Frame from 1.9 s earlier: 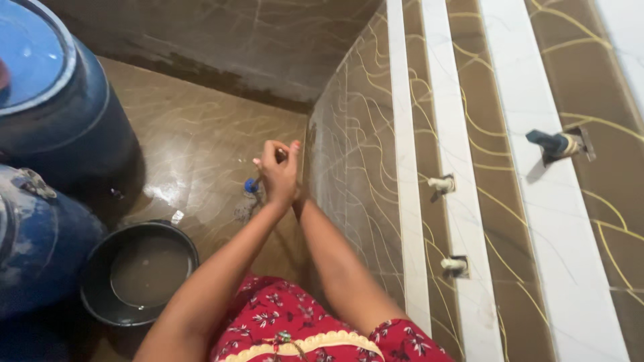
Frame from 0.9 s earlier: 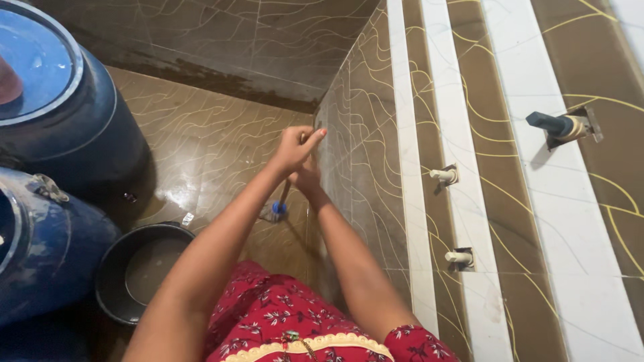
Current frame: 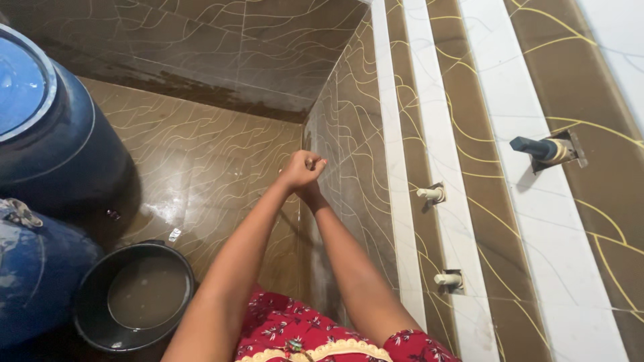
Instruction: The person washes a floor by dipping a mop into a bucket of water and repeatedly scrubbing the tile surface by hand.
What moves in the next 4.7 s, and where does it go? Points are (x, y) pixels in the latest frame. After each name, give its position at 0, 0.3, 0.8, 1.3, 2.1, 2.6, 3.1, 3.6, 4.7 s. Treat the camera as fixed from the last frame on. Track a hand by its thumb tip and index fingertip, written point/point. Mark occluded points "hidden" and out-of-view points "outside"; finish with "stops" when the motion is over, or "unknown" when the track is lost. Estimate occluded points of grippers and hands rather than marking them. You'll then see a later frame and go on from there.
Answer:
wooden-handled string mop with blue socket: (305, 176) (310, 179) (316, 179) (314, 198) (306, 222) (300, 201) (284, 203) (282, 220) (297, 236)
left hand: (324, 163)/(316, 168) (329, 169)/(319, 174) (335, 167)/(321, 170) (342, 169)/(331, 178) (334, 210)/(325, 211) (326, 184)/(311, 190) (311, 222)/(302, 223) (307, 219)/(303, 218) (329, 257)/(320, 255)
right hand: (281, 174)/(291, 157) (290, 179)/(297, 162) (312, 164)/(301, 161) (314, 177)/(310, 169) (297, 216)/(299, 198) (298, 189)/(306, 174) (284, 212)/(282, 202) (288, 208)/(276, 203) (299, 235)/(293, 228)

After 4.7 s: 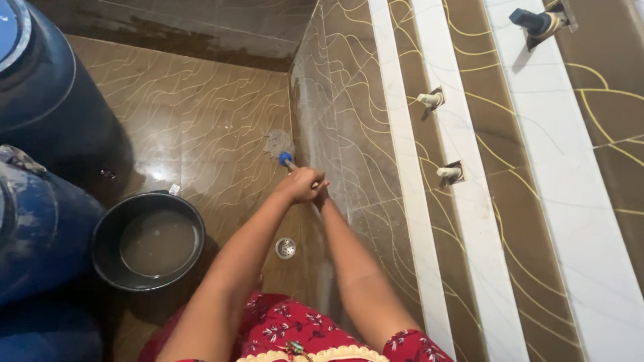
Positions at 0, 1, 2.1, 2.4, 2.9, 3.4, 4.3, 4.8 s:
wooden-handled string mop with blue socket: (294, 168) (296, 166) (82, 134) (106, 178) (104, 196) (124, 212) (95, 211) (67, 206)
left hand: (327, 183)/(319, 182) (333, 147)/(314, 121) (120, 158)/(106, 142) (122, 190)/(124, 189) (108, 216)/(99, 209) (116, 215)/(104, 214) (82, 212)/(66, 208) (32, 184)/(28, 190)
right hand: (296, 169)/(289, 164) (290, 146)/(290, 145) outside/(0, 80) (67, 187)/(85, 175) (120, 225)/(127, 208) (131, 220)/(132, 214) (104, 214)/(108, 212) (67, 205)/(64, 192)

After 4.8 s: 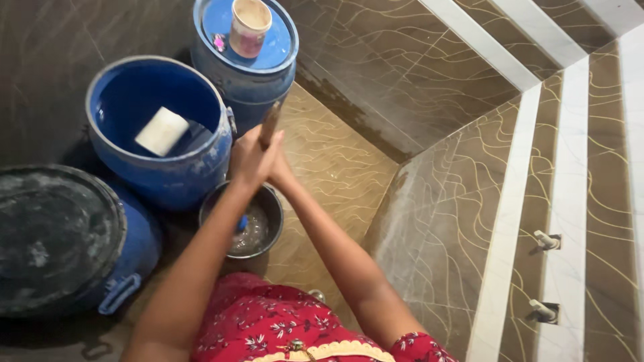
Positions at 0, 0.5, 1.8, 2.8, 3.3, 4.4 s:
wooden-handled string mop with blue socket: (262, 156) (253, 184) (265, 167) (254, 181) (250, 179) (290, 228)
left hand: (280, 136)/(270, 136) (272, 171)/(262, 178) (322, 99)/(302, 118) (291, 122)/(279, 136) (283, 115)/(276, 130) (342, 221)/(337, 202)
right hand: (249, 154)/(252, 145) (243, 192)/(242, 179) (258, 119)/(255, 111) (249, 140)/(248, 135) (243, 139)/(245, 128) (256, 247)/(262, 246)

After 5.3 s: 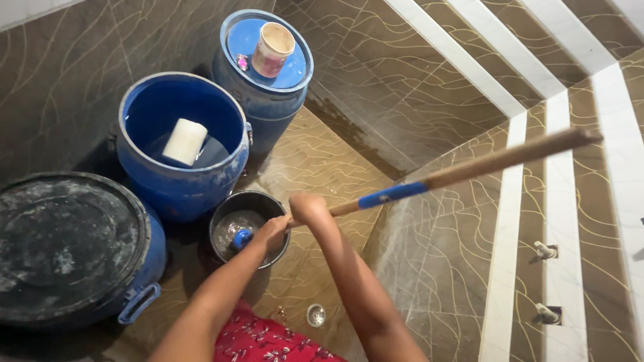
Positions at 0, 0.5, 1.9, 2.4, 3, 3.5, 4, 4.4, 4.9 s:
wooden-handled string mop with blue socket: (340, 210) (329, 264) (296, 239) (305, 251) (304, 257) (310, 253) (305, 259) (310, 254) (308, 253)
left hand: (285, 230)/(291, 222) (304, 257)/(305, 255) (251, 201)/(265, 218) (271, 183)/(288, 189) (275, 197)/(293, 195) (296, 198)/(305, 200) (314, 206)/(308, 208) (298, 200)/(304, 199) (291, 199)/(306, 200)
right hand: (292, 218)/(295, 209) (274, 230)/(279, 223) (294, 240)/(289, 237) (307, 262)/(301, 258) (277, 188)/(261, 200) (271, 188)/(267, 187) (274, 188)/(281, 181) (292, 178)/(287, 177) (287, 174)/(268, 174)

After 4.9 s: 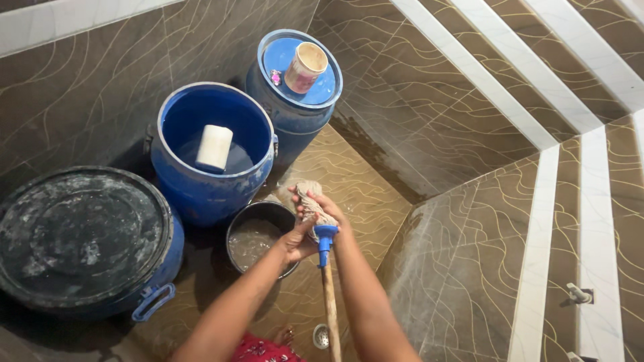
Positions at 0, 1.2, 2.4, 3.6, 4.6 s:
wooden-handled string mop with blue socket: (326, 269) (316, 275) (326, 278) (332, 288) (336, 288)
left hand: (313, 214)/(327, 216) (317, 217)/(310, 212) (307, 192)/(311, 201) (295, 206)/(325, 210) (322, 219)/(327, 217)
right hand: (311, 189)/(292, 188) (289, 211)/(289, 203) (320, 194)/(318, 194) (312, 212)/(312, 192) (316, 204)/(286, 200)

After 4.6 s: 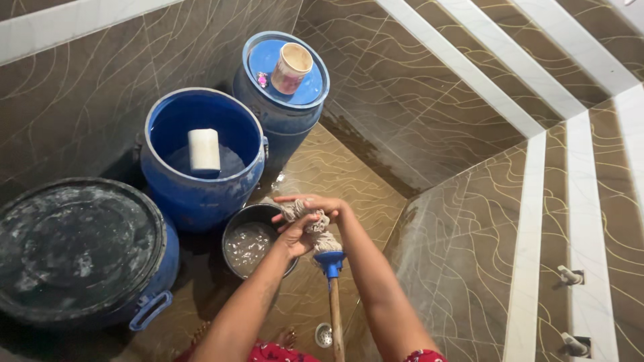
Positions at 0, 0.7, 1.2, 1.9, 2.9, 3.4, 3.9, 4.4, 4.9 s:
wooden-handled string mop with blue socket: (333, 284) (322, 288) (334, 282) (335, 286) (319, 293) (316, 294) (320, 288) (308, 267) (304, 267)
left hand: (315, 216)/(321, 213) (321, 216)/(318, 216) (320, 217)/(322, 220) (335, 218)/(333, 220) (320, 223)/(317, 226) (321, 224)/(317, 227) (319, 216)/(312, 219) (298, 198)/(295, 202) (300, 204)/(299, 207)
right hand: (308, 201)/(278, 199) (287, 216)/(286, 217) (305, 191)/(295, 197) (302, 205)/(289, 201) (293, 226)/(295, 219) (291, 222)/(294, 213) (301, 248)/(317, 217) (289, 232)/(296, 223) (290, 233)/(287, 221)

